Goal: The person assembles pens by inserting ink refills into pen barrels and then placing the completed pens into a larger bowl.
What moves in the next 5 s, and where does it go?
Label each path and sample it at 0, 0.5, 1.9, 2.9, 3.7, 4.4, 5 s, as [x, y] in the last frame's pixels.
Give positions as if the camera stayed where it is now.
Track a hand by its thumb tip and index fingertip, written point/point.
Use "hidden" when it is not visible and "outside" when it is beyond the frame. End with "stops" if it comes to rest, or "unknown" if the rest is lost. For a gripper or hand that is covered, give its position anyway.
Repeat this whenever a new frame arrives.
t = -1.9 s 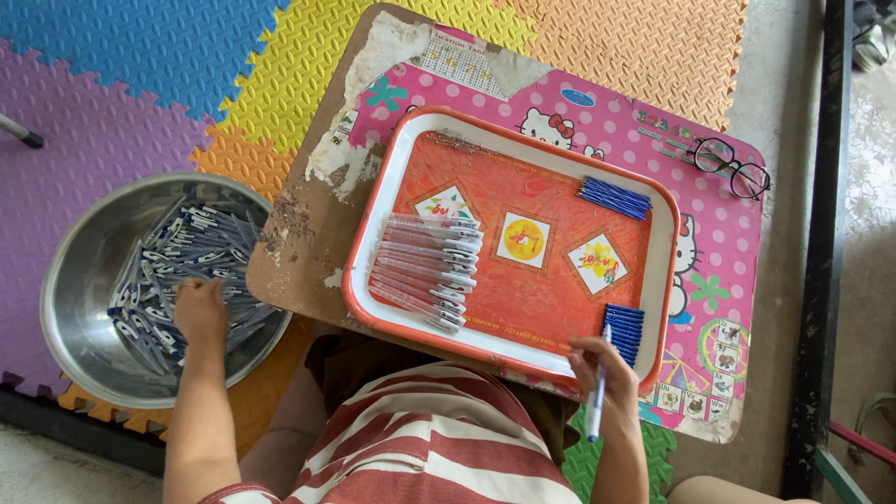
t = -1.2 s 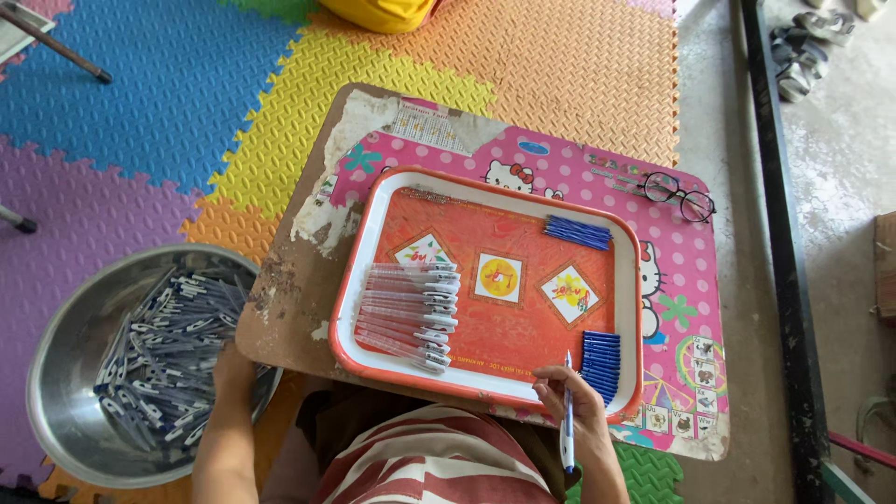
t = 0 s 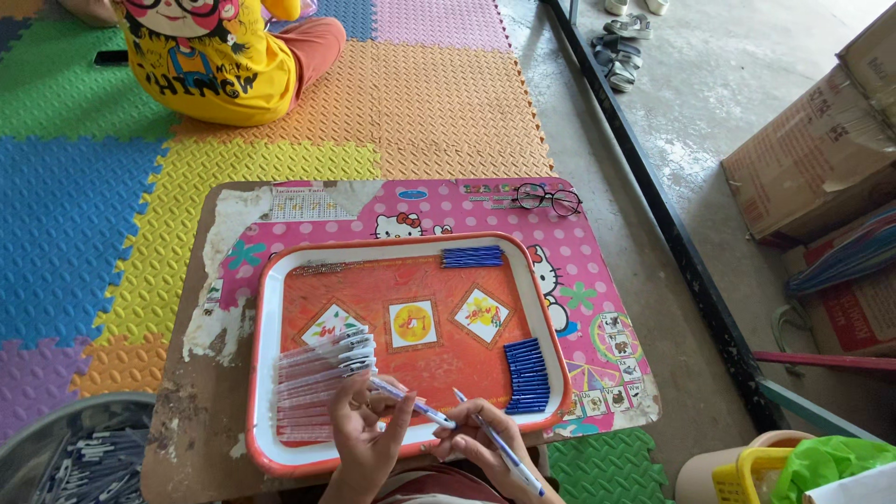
white and blue pen: [500, 442] [574, 434] [542, 394] [522, 365] [614, 347] [547, 354] [533, 355]
clear pen barrel with white clip: [409, 400] [467, 388] [457, 383] [461, 402] [435, 439] [424, 429] [424, 431]
blue pen plunger tube: hidden hidden hidden hidden [555, 322] [520, 335] [522, 337]
left hand: [407, 403]/[367, 378] [385, 403]/[390, 398] [457, 400]/[457, 352] [456, 419]/[465, 377] [434, 447]/[450, 411] [427, 435]/[439, 400] [428, 437]/[439, 404]
right hand: [458, 433]/[451, 423] [521, 409]/[525, 399] [486, 384]/[482, 374] [495, 362]/[480, 345] [577, 321]/[562, 317] [526, 337]/[520, 329] [518, 337]/[510, 329]

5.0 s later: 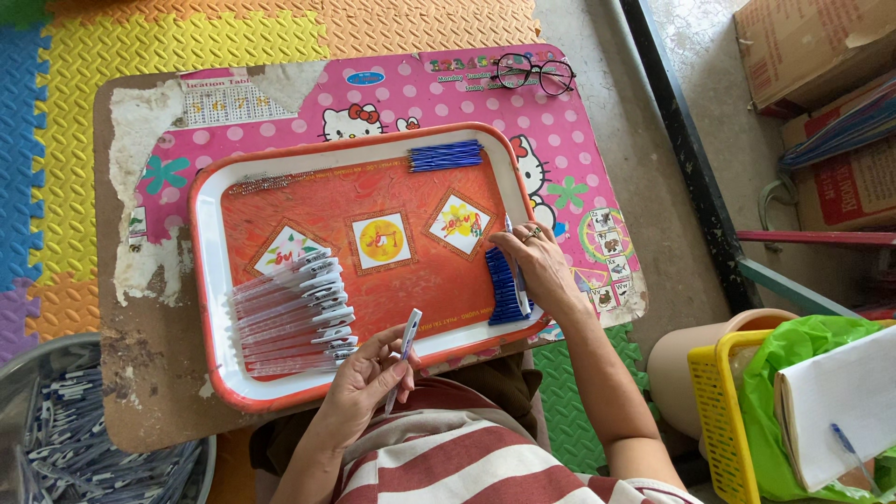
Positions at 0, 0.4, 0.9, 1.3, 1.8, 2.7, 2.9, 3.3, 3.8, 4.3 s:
white and blue pen: [517, 266] [519, 273] [521, 271] [543, 265] [523, 271] [475, 349] [476, 344] [482, 347] [472, 353] [469, 354]
clear pen barrel with white clip: [402, 360] [403, 361] [404, 361] [406, 362] [408, 361] [388, 329] [381, 312] [334, 293] [372, 363] hidden
thin blue ink refill: hidden hidden hidden hidden hidden hidden hidden [422, 324] [422, 340] [394, 329]
left hand: [406, 365]/[415, 330] [407, 366]/[416, 330] [409, 367]/[418, 331] [410, 366]/[420, 332] [411, 367]/[422, 331] [385, 336]/[390, 321] [377, 314]/[382, 317] [330, 297]/[333, 282] [379, 341]/[387, 338] [263, 181]/[259, 172]
right hand: [500, 248]/[491, 240] [504, 251]/[493, 244] [504, 249]/[495, 242] [529, 247]/[518, 227] [511, 260]/[496, 243] [429, 353]/[432, 342] [428, 345]/[428, 330] [437, 339]/[434, 329] [431, 342]/[429, 340] [427, 345]/[422, 335]

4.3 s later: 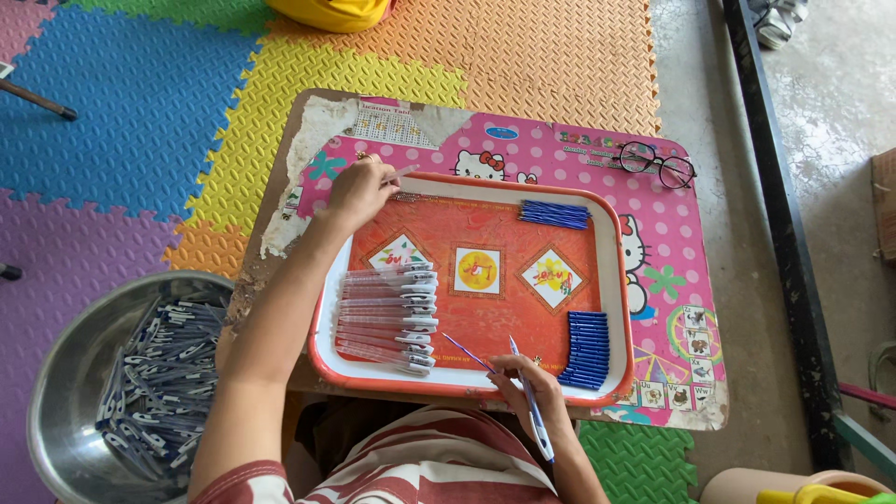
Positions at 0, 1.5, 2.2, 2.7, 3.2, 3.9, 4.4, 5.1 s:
white and blue pen: [531, 399] [495, 319] [439, 361] [425, 370] [404, 357] [500, 380] [492, 384] [543, 386]
clear pen barrel with white clip: hidden [432, 289] [380, 335] [369, 338] hidden hidden hidden hidden
clear pen barrel with white clip: hidden hidden hidden hidden hidden hidden [141, 355] [469, 351]
left hand: [397, 192]/[396, 185] [278, 330]/[234, 297] [246, 393]/[219, 392] [235, 411]/[229, 403] [230, 413]/[229, 406] [218, 421]/[233, 411] [148, 352]/[104, 315] [473, 361]/[450, 347]
right hand: [493, 377]/[491, 365] [466, 309]/[460, 301] [426, 340]/[425, 342] [408, 347]/[403, 347] [395, 337]/[391, 333] [479, 354]/[475, 350] [474, 357]/[469, 352] [513, 370]/[509, 359]

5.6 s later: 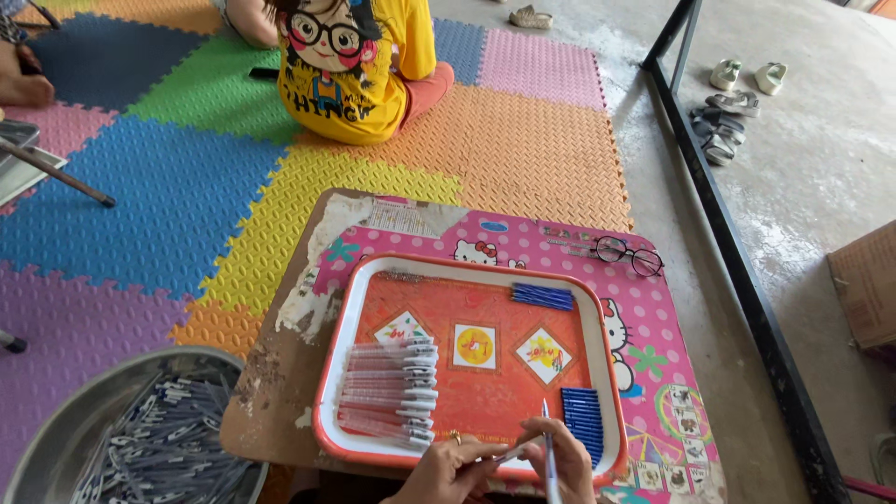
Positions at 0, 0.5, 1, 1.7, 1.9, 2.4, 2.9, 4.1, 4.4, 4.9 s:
white and blue pen: [549, 455] [534, 454] [531, 448] [534, 451] [534, 448] [530, 448] [530, 451] [524, 449] [535, 469] [541, 464]
clear pen barrel with white clip: [493, 459] [490, 432] [487, 428] [494, 435] [496, 432] [496, 434] [499, 437] [524, 330] [632, 336] [499, 427]
left hand: [497, 460]/[512, 441] [484, 439]/[499, 417] [483, 437]/[499, 418] [489, 438]/[501, 422] [489, 440]/[503, 422] [490, 441]/[505, 424] [492, 442]/[507, 427] [511, 326]/[512, 362] [608, 333]/[626, 337] [492, 433]/[505, 417]
right hand: [528, 440]/[525, 422] [501, 432]/[505, 424] [499, 429]/[498, 420] [505, 428]/[503, 408] [503, 428]/[502, 407] [498, 430]/[497, 408] [497, 432]/[501, 409] [497, 432]/[494, 415] [500, 435]/[497, 417] [502, 434]/[504, 424]

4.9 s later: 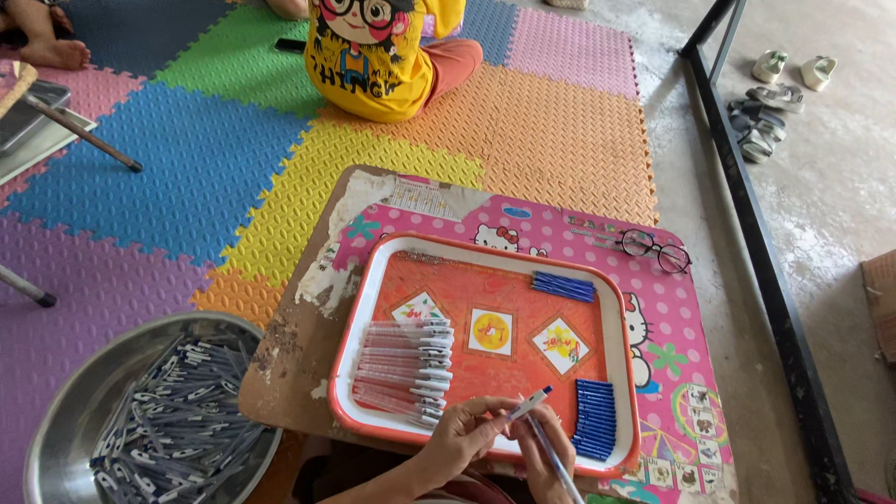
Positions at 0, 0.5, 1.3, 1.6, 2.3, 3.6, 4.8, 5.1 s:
white and blue pen: [553, 455] [570, 456] [584, 423] [589, 413] [593, 411] [664, 373] [606, 398] [606, 397]
clear pen barrel with white clip: [512, 416] [517, 421] [506, 375] [511, 379] [515, 385] [464, 395] [465, 385] [466, 388]
blue pen plunger tube: hidden hidden hidden hidden hidden [613, 345] [590, 377] [589, 378]
left hand: [505, 421]/[520, 406] [508, 426]/[521, 413] [494, 388]/[509, 370] [500, 394]/[511, 373] [506, 407]/[512, 383] [481, 415]/[489, 405] [468, 390]/[489, 381] [469, 393]/[490, 386]
right hand: [515, 423]/[517, 412] [525, 424]/[539, 398] [527, 392]/[531, 382] [538, 395]/[534, 383] [543, 402]/[537, 387] [642, 331]/[621, 327] [585, 373]/[579, 369] [589, 379]/[580, 371]

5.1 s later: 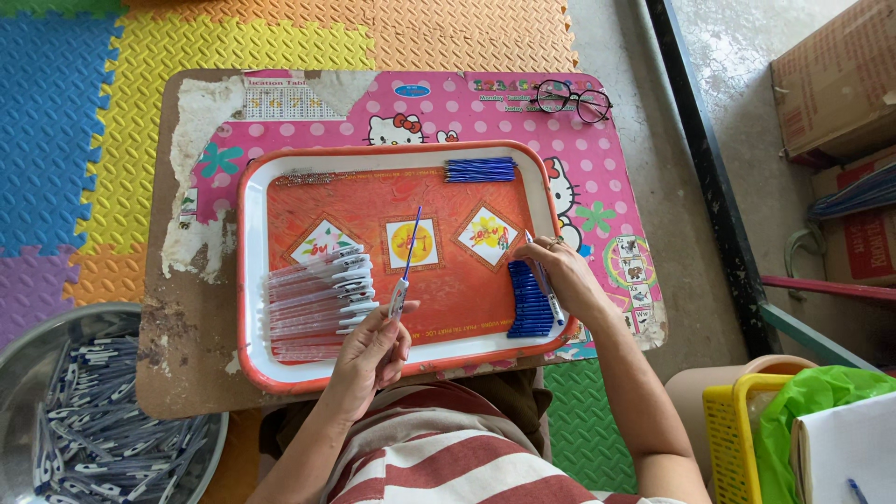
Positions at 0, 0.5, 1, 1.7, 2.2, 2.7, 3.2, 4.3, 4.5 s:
white and blue pen: [543, 277] [527, 277] [489, 318] [494, 336] [513, 296] [525, 225] [503, 327] [499, 195] [499, 197]
clear pen barrel with white clip: [392, 318] [398, 323] [414, 335] [367, 270] [357, 271] [357, 289] [211, 316] [220, 325] [217, 322]
thin blue ink refill: [413, 242] [426, 248] [453, 291] [443, 308] [475, 258] [479, 170] [479, 175] [474, 171] [473, 170]
left hand: [396, 324]/[418, 307] [403, 327]/[425, 312] [409, 340]/[424, 311] [373, 270]/[399, 260] [362, 262]/[380, 267] [372, 299]/[386, 289] [233, 314]/[248, 308] [239, 318]/[255, 310] [238, 320]/[255, 312]
right hand: [524, 264]/[514, 258] [502, 267]/[512, 257] [461, 287]/[448, 289] [451, 315]/[447, 310] [481, 269]/[473, 265] [496, 202]/[486, 207] [495, 307]/[482, 315] [499, 183]/[490, 175] [498, 186]/[486, 178]

